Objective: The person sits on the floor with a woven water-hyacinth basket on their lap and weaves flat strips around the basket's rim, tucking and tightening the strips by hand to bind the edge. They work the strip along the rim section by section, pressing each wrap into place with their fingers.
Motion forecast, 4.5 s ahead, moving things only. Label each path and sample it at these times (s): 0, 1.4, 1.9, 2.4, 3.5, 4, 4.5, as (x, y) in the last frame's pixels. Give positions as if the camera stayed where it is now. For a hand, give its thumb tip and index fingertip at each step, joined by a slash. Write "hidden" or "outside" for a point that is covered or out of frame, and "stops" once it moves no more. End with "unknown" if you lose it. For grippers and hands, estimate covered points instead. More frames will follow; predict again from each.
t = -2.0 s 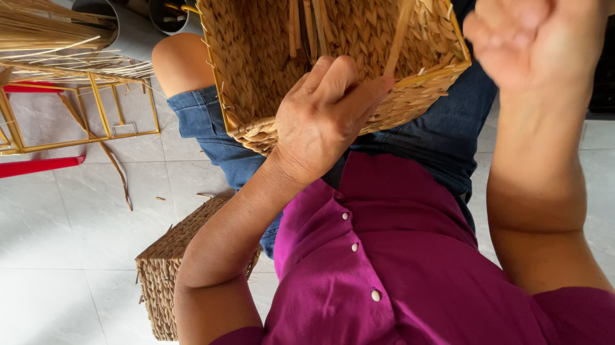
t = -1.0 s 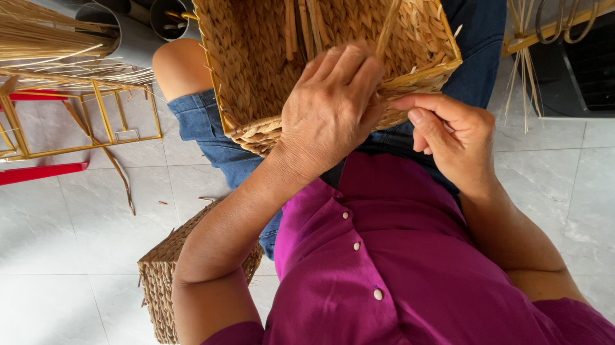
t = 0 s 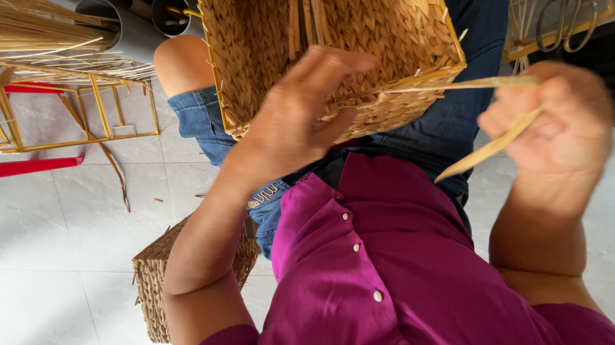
woven water-hyacinth basket with yellow wire rim: (325, 53) (307, 37) (304, 48) (298, 49) (276, 34) (268, 24) (272, 13)
flat water-hyacinth strip: (514, 84) outside (431, 38) (455, 36) (444, 11) (465, 4) outside
left hand: (345, 101)/(361, 62) (385, 94)/(376, 74) (384, 95)/(375, 82) (382, 99)/(374, 84) (378, 92)/(364, 58) (368, 79)/(375, 64) (389, 49)/(374, 42)

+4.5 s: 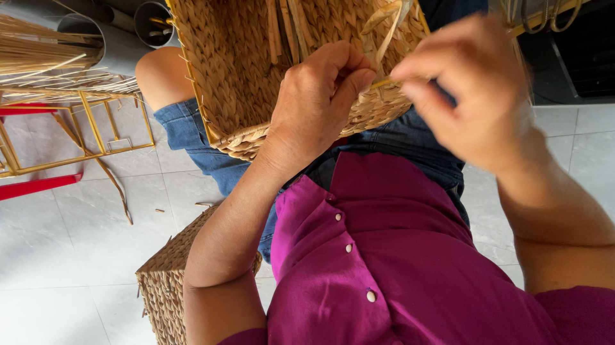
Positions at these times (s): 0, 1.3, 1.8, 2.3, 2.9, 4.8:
woven water-hyacinth basket with yellow wire rim: (296, 58) (307, 55) (309, 52) (308, 53) (303, 53) (331, 48)
flat water-hyacinth strip: (392, 24) (474, 196) (385, 20) (391, 21) (383, 26) (408, 16)
left hand: (369, 74)/(360, 70) (372, 86)/(378, 76) (388, 66)/(370, 73) (386, 68)/(376, 63) (383, 75)/(369, 68) (195, 122)/(180, 110)
right hand: (412, 83)/(414, 75) (409, 161)/(407, 138) unknown

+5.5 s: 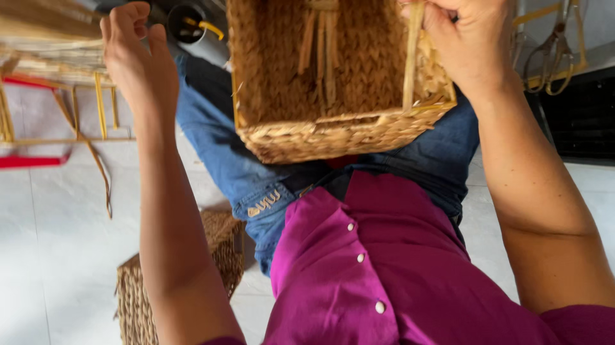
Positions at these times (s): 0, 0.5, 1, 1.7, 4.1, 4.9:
woven water-hyacinth basket with yellow wire rim: (338, 69) (337, 72) (336, 77) (338, 78) (343, 79) (346, 79)
flat water-hyacinth strip: (413, 48) (428, 64) (422, 73) (411, 77) (426, 77) (423, 78)
left hand: (163, 23)/(159, 15) (415, 118)/(400, 104) (409, 119)/(396, 108) (404, 110)/(397, 106) (411, 119)/(405, 107) (414, 117)/(402, 105)

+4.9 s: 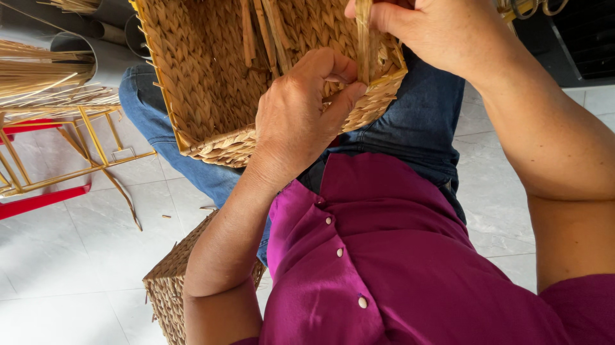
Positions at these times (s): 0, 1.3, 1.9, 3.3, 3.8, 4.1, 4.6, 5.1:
woven water-hyacinth basket with yellow wire rim: (267, 63) (271, 67) (269, 66) (275, 61) (276, 61) (276, 64) stops
flat water-hyacinth strip: (364, 36) (362, 41) (362, 46) (368, 26) (391, 31) (384, 37) (375, 43) (378, 53)
left hand: (361, 89)/(345, 77) (364, 80)/(350, 78) (364, 77)/(348, 75) (370, 89)/(362, 77) (385, 85)/(370, 71) (386, 84)/(366, 76) (379, 86)/(360, 75) (377, 88)/(363, 72)
right hand: (363, 11)/(354, 10) (372, 41)/(357, 33) (376, 105)/(390, 100) unknown

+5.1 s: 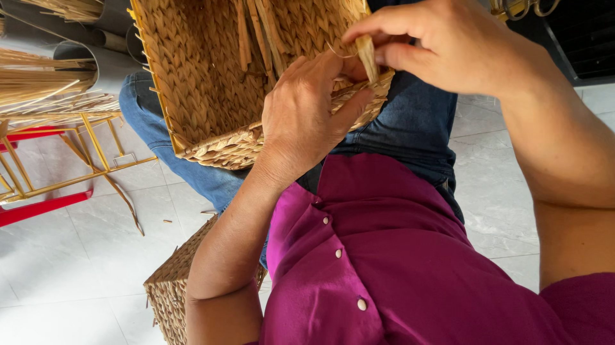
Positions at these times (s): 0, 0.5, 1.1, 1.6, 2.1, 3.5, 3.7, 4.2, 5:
woven water-hyacinth basket with yellow wire rim: (259, 67) (262, 74) (268, 77) (270, 83) (275, 88) (277, 91) stops
flat water-hyacinth strip: (366, 53) (369, 53) (375, 55) (369, 84) (429, 130) (383, 62) (380, 77) (372, 84) (373, 78)
left hand: (366, 91)/(350, 73) (359, 83)/(354, 75) (358, 80)/(357, 77) (351, 86)/(348, 85) (363, 102)/(357, 92) (374, 106)/(363, 96) (377, 107)/(366, 92) (372, 110)/(359, 92) (374, 101)/(363, 96)
right hand: (379, 51)/(360, 31) (377, 91)/(388, 82) (379, 94)/(389, 95) (378, 100)/(382, 98) (449, 143)/(458, 140) (391, 39)/(382, 49) (386, 61)/(366, 56) (370, 79)/(360, 73) (382, 86)/(353, 65)

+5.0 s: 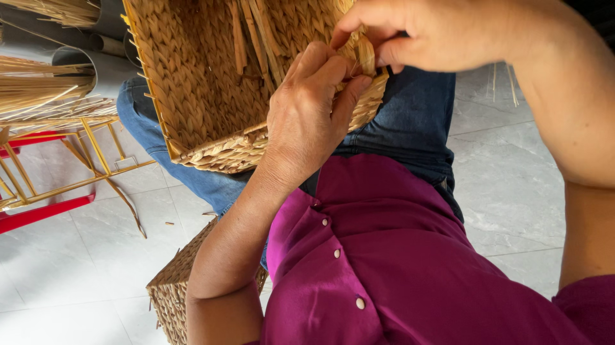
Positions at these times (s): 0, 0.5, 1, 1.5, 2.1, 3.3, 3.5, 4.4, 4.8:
woven water-hyacinth basket with yellow wire rim: (254, 71) (255, 75) (255, 74) (257, 77) (260, 81) stops
flat water-hyacinth strip: (364, 54) (366, 58) (371, 64) (368, 88) (364, 129) (388, 48) (388, 55) (382, 67) (378, 64)
left hand: (365, 80)/(352, 73) (365, 81)/(349, 73) (367, 79)/(352, 76) (367, 72)/(352, 80) (361, 98)/(359, 80) (374, 93)/(362, 83) (374, 90)/(363, 79) (378, 90)/(364, 76) (375, 83)/(360, 80)
right hand: (375, 63)/(341, 41) (375, 62)/(365, 51) (383, 71)/(366, 53) (372, 91)/(382, 88) (370, 120)/(369, 103) (410, 14)/(398, 9) (400, 23)/(392, 25) (390, 62)/(387, 66) (397, 72)/(400, 78)

